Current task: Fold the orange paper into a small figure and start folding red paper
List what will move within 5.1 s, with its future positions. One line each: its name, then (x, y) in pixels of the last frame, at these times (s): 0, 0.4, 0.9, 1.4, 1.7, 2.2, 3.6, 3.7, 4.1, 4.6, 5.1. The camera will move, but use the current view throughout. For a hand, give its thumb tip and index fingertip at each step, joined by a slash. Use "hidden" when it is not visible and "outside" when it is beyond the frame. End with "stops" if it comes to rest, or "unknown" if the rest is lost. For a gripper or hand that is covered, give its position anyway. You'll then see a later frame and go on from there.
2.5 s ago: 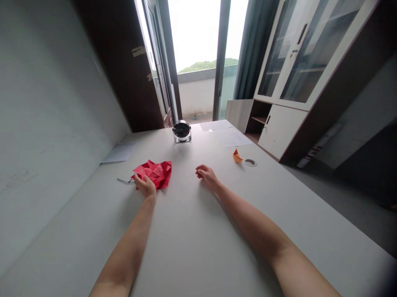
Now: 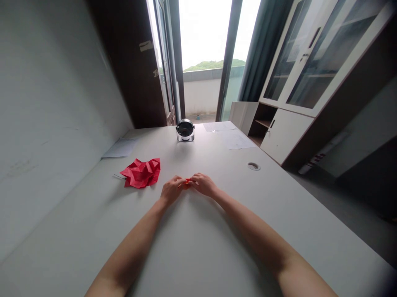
orange origami paper: (187, 182) (189, 181) (185, 180) (185, 172) (184, 174) (185, 179) (187, 177) (186, 176) (186, 172) (186, 180) (184, 179)
left hand: (185, 184)/(188, 182) (185, 184)/(186, 186) (182, 182)/(183, 184) (174, 175)/(174, 177) (171, 174)/(172, 177) (178, 176)/(178, 180) (172, 175)/(173, 177) (170, 175)/(172, 175) (167, 173)/(171, 171) (180, 176)/(183, 175) (179, 176)/(182, 173)
right hand: (190, 182)/(191, 184) (195, 179)/(194, 182) (191, 179)/(187, 181) (200, 170)/(197, 170) (200, 170)/(198, 172) (189, 181)/(189, 182) (200, 170)/(201, 172) (201, 170)/(201, 172) (202, 168)/(203, 171) (197, 171)/(200, 174) (194, 176)/(195, 177)

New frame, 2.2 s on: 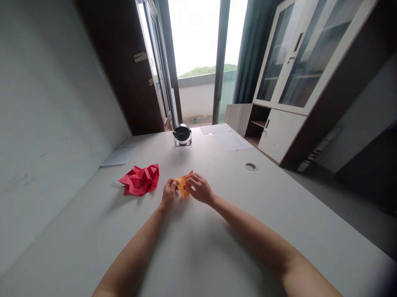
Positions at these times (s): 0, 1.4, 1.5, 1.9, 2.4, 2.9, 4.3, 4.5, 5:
left hand: (177, 181)/(177, 185) (171, 180)/(172, 182) (169, 180)/(171, 181) (165, 178)/(169, 176) (178, 181)/(182, 180) (178, 181)/(181, 178) (179, 182)/(185, 180) (179, 182)/(185, 180) (183, 184)/(188, 183)
right hand: (188, 185)/(187, 186) (198, 174)/(199, 176) (199, 173)/(200, 175) (200, 172)/(201, 174) (195, 175)/(198, 177) (193, 180)/(194, 181) (191, 185)/(192, 185) stops

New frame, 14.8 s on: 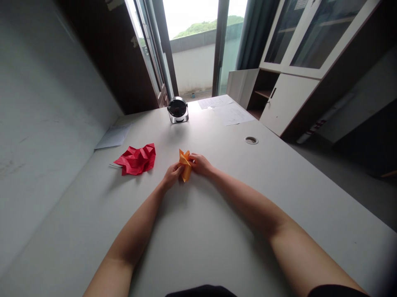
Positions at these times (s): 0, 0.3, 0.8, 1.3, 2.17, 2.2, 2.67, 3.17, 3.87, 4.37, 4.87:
orange origami paper: (185, 164) (186, 165) (186, 165) (184, 158) (186, 166) (186, 166) (183, 160) (186, 160) (181, 157) (180, 159) hidden
left hand: (185, 166)/(188, 166) (185, 166)/(188, 165) (186, 166)/(188, 167) (174, 161)/(177, 163) (182, 162)/(185, 161) (180, 161)/(184, 160) (171, 158)/(176, 155) unknown
right hand: (188, 162)/(190, 165) (189, 162)/(190, 165) (188, 162)/(190, 165) (194, 153)/(195, 156) (191, 153)/(195, 158) (191, 153)/(194, 158) (194, 153)/(196, 155) (204, 146)/(206, 149) (205, 144)/(204, 147) (189, 162)/(186, 160) (194, 158)/(192, 157)

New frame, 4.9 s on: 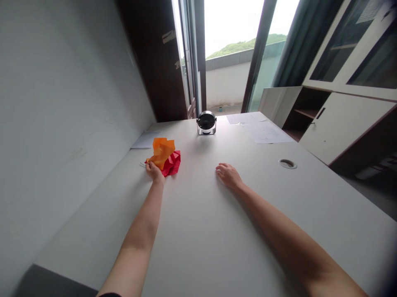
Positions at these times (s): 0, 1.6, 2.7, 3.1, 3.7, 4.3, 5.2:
right hand: (218, 172)/(216, 170) (218, 171)/(216, 171) (218, 171)/(216, 171) (219, 172)/(216, 171) (219, 172)/(217, 171) (218, 185)/(216, 171) (214, 189)/(213, 174)

